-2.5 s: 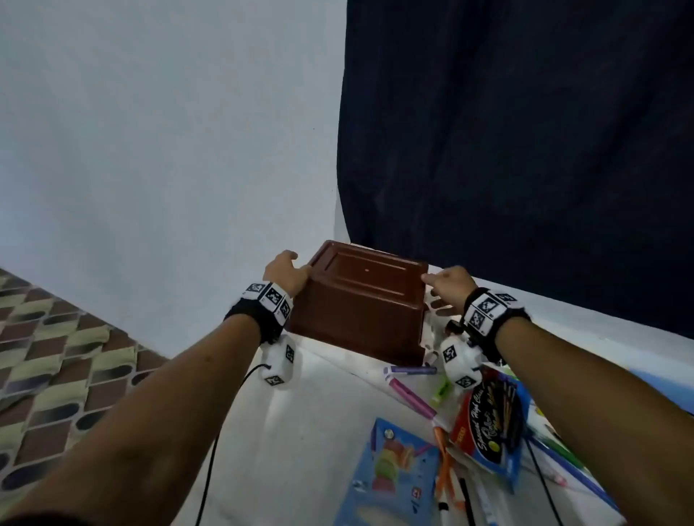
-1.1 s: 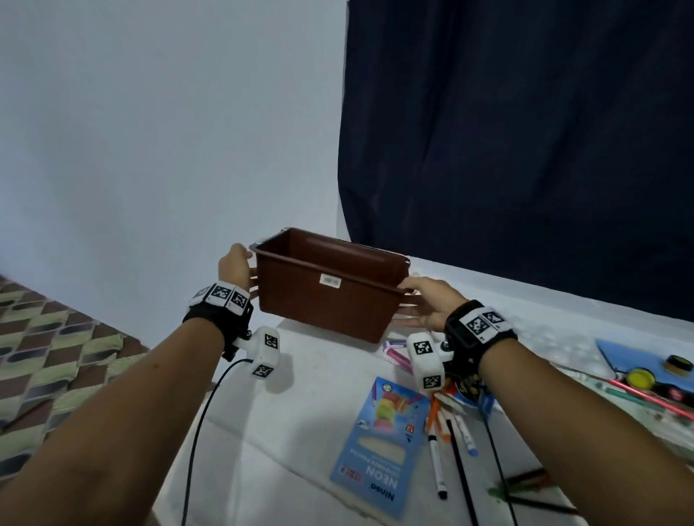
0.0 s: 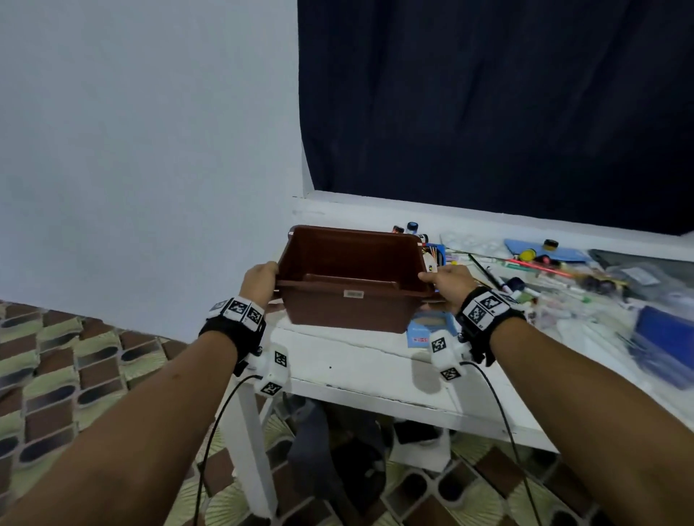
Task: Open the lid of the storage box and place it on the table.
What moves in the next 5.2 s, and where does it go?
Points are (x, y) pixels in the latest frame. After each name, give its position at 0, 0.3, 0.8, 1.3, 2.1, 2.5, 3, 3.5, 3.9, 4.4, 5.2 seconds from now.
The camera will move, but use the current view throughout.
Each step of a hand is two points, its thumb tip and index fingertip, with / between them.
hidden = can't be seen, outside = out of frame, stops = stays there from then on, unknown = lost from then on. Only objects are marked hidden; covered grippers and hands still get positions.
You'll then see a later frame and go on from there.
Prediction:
brown storage box: (351, 278) (336, 280) (334, 281) (345, 282) (322, 303) stops
gray storage box lid: (645, 266) (645, 266) (645, 266) (645, 266) (645, 266) (645, 266) (672, 277) (669, 265) outside (679, 228) (466, 161)
left hand: (277, 270)/(287, 274) (253, 267)/(264, 270) (240, 269)/(250, 273) (309, 229)/(308, 218) (627, 263)/(626, 269) (642, 257)/(644, 263) (628, 258)/(616, 259) (617, 242)/(611, 245) (632, 200)/(641, 204) (609, 212)/(622, 208) (409, 158)/(412, 155)
right hand: (419, 275)/(432, 276) (398, 280)/(410, 276) (388, 284)/(395, 285) (447, 273)/(445, 279) outside outside outside outside outside outside (534, 181)/(543, 173)

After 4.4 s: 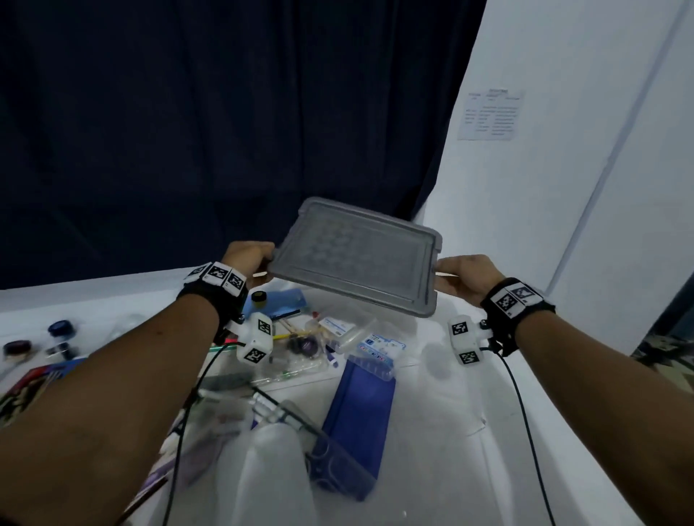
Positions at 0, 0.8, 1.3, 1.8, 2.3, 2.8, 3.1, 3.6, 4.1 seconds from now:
gray storage box lid: (356, 256) outside outside outside outside outside outside outside outside
left hand: (271, 260)/(280, 253) outside outside outside outside outside outside outside outside
right hand: (434, 269)/(432, 266) (117, 255)/(116, 243) outside outside outside (28, 350)/(34, 349) outside outside outside

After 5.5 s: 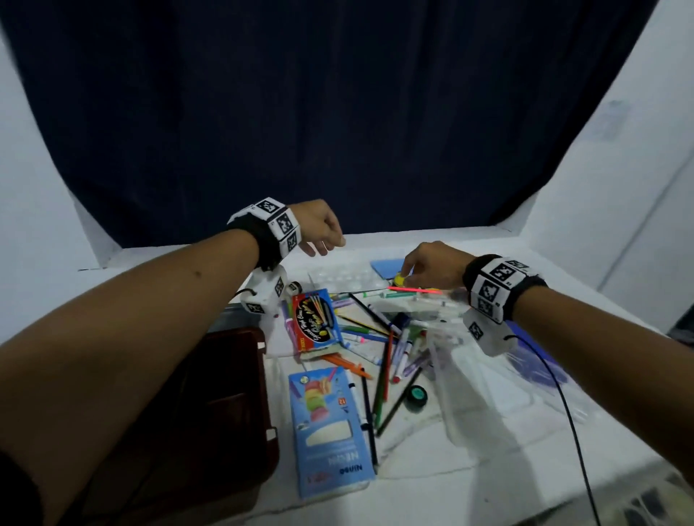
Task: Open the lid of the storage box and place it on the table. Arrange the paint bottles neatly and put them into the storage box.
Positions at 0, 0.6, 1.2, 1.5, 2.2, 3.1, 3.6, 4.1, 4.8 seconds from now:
long clear plastic case: (455, 385) (468, 391) (469, 380) (486, 419) (501, 419) (498, 414) (485, 417) stops
left hand: (344, 242)/(339, 245) (466, 368)/(449, 367) (454, 368)/(452, 358) (467, 398)/(473, 390) (502, 427)/(459, 387) (496, 451)/(463, 397) (475, 383)/(456, 370) (428, 299)/(421, 298) (406, 273)/(397, 280)
right hand: (405, 281)/(406, 280) (481, 348)/(471, 332) (510, 387)/(494, 343) (501, 358)/(491, 325) (542, 429)/(501, 383) (552, 434)/(512, 379) (533, 378)/(507, 349) (473, 297)/(464, 291) (412, 260)/(410, 257)

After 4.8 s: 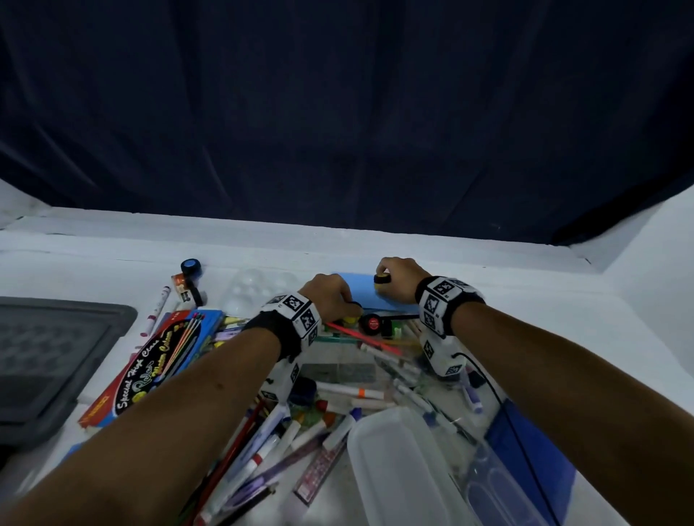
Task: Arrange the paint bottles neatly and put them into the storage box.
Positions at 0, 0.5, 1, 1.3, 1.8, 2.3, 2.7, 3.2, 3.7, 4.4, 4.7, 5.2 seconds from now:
lemon yellow paint bottle: (346, 316) (344, 309) (301, 479) outside outside outside outside outside outside outside stops
golden yellow paint bottle: (382, 281) (387, 287) (400, 490) outside outside outside outside outside outside outside stops
left hand: (357, 309)/(345, 314) (352, 307)/(345, 292) (307, 511)/(306, 484) outside outside outside outside outside outside outside/(279, 517) (316, 417)/(311, 403) (320, 403)/(310, 388)
right hand: (381, 288)/(382, 281) (380, 294)/(386, 284) (388, 515)/(397, 478) outside outside outside outside outside outside outside (391, 445)/(395, 424) (430, 389)/(419, 335)

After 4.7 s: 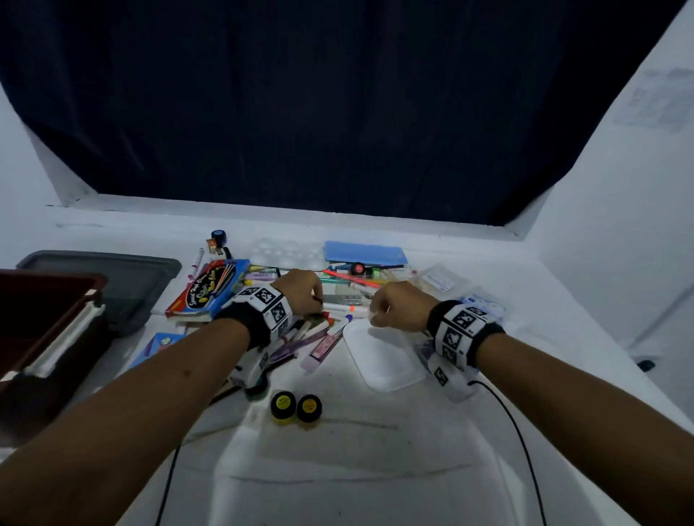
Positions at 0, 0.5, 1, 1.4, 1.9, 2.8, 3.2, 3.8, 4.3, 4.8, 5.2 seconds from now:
dark blue paint bottle: (312, 311) (313, 312) (312, 312) (312, 313) (320, 341) (339, 410) stops
purple paint bottle: hidden hidden hidden hidden (393, 297) (391, 417) (360, 411) (358, 411) (359, 417) stops
left hand: (323, 307)/(318, 302) (324, 309)/(316, 303) (324, 312)/(316, 304) (324, 313)/(316, 304) (321, 318)/(325, 313) (346, 427)/(345, 396) (337, 425)/(335, 403) (336, 421)/(337, 399) (349, 310)/(349, 317) (354, 272)/(359, 268) (354, 274)/(361, 268)
right hand: (371, 318)/(373, 312) (397, 301)/(390, 271) (364, 269)/(378, 285) (405, 301)/(415, 293) (391, 301)/(393, 295) (388, 427)/(390, 407) (361, 420)/(358, 402) (356, 425)/(365, 413) (402, 319)/(406, 322) (398, 285)/(410, 284) (396, 282)/(406, 287)

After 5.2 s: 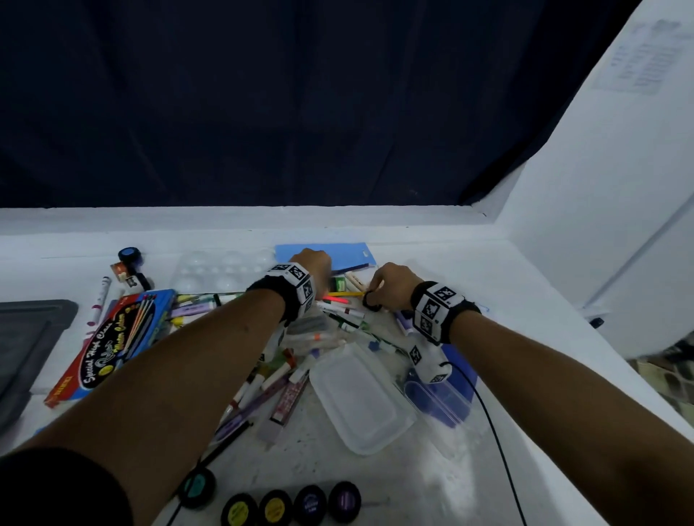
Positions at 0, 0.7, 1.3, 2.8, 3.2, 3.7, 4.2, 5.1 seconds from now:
red paint bottle: hidden (350, 398) (384, 501) (378, 491) stops
black paint bottle: (372, 300) (395, 389) (435, 485) (403, 485) (402, 485) (406, 490) stops
light green paint bottle: (338, 284) (338, 284) (338, 284) (338, 284) (338, 284) (338, 284) (334, 285) (328, 303)
left hand: (314, 289)/(323, 280) (358, 409)/(354, 383) (392, 518)/(388, 495) (385, 523)/(384, 487) (385, 523)/(383, 488) (349, 409)/(345, 399) (293, 357)/(296, 343) (298, 361)/(296, 347)
right hand: (367, 297)/(378, 299) (394, 390)/(395, 373) (435, 498)/(430, 467) (404, 507)/(399, 489) (402, 508)/(399, 490) (389, 433)/(382, 415) (337, 299)/(333, 293) (331, 316)/(329, 304)

